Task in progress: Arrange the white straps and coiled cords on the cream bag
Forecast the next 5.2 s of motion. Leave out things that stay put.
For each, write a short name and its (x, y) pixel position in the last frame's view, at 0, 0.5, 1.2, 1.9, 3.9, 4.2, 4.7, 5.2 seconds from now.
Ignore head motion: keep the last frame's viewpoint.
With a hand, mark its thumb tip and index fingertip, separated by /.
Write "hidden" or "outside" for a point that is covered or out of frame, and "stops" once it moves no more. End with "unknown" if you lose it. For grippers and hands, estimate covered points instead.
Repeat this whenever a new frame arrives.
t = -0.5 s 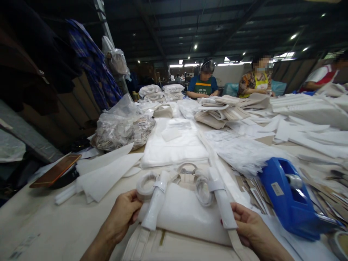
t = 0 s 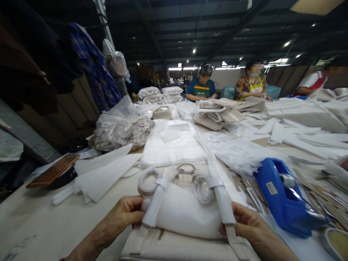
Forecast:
cream bag: (184, 228) (185, 226) (187, 233) (186, 240) (191, 233) (188, 231) (189, 228) (188, 226)
coiled strap with white wrap: (152, 188) (152, 188) (152, 188) (152, 188) (152, 188) (152, 188) (152, 188) (160, 183)
left hand: (151, 218)/(151, 219) (155, 211)/(156, 213) (156, 213)/(158, 207) (152, 226)/(155, 213) (161, 226)/(155, 215) (162, 219)/(156, 212) (157, 219)/(154, 216) (167, 184)/(156, 166)
right hand: (223, 229)/(223, 222) (223, 224)/(213, 213) (222, 224)/(214, 217) (230, 235)/(223, 229) unknown

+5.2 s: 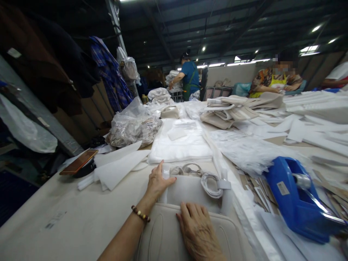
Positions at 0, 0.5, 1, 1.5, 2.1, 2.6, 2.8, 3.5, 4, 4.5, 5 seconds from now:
coiled strap with white wrap: (165, 176) (176, 180) (173, 180) stops
coiled strap with white wrap: (215, 186) (215, 186) (215, 186) (215, 186) (212, 186) (210, 185) (208, 184) (210, 184) (208, 186) (207, 185) (205, 185)
left hand: (172, 178)/(162, 161) (175, 193)/(176, 177) (175, 181)/(165, 168) (193, 179)/(198, 181) (196, 179)/(200, 181) (201, 180)/(203, 181) (200, 179)/(205, 180) (203, 185)/(202, 182) (199, 187)/(201, 181) (197, 188)/(202, 183) (197, 188)/(201, 177)
right hand: (182, 214)/(180, 206) (182, 214)/(180, 216) (181, 214)/(180, 217) (185, 218)/(181, 217) (217, 180)/(225, 182) unknown

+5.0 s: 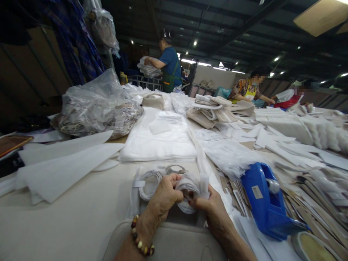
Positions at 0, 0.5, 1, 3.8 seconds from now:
left hand: (183, 199)/(187, 183) (188, 201)/(188, 192) (198, 193)/(193, 189) unknown
right hand: (192, 202)/(191, 187) (199, 205)/(193, 193) (197, 194)/(192, 181) (193, 174)/(196, 177)

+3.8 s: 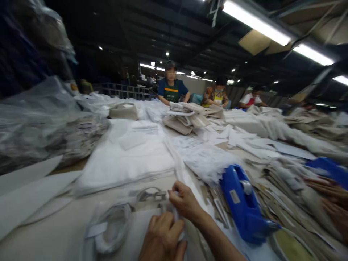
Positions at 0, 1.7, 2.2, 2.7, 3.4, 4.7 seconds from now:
coiled strap with white wrap: (110, 228) (105, 235) (101, 250) (106, 247) (101, 259) outside
coiled strap with white wrap: (171, 214) (170, 223) stops
right hand: (169, 194)/(173, 197) (92, 208)/(101, 212) (75, 223)/(80, 221) (100, 206)/(88, 198) (103, 203)/(94, 196) outside

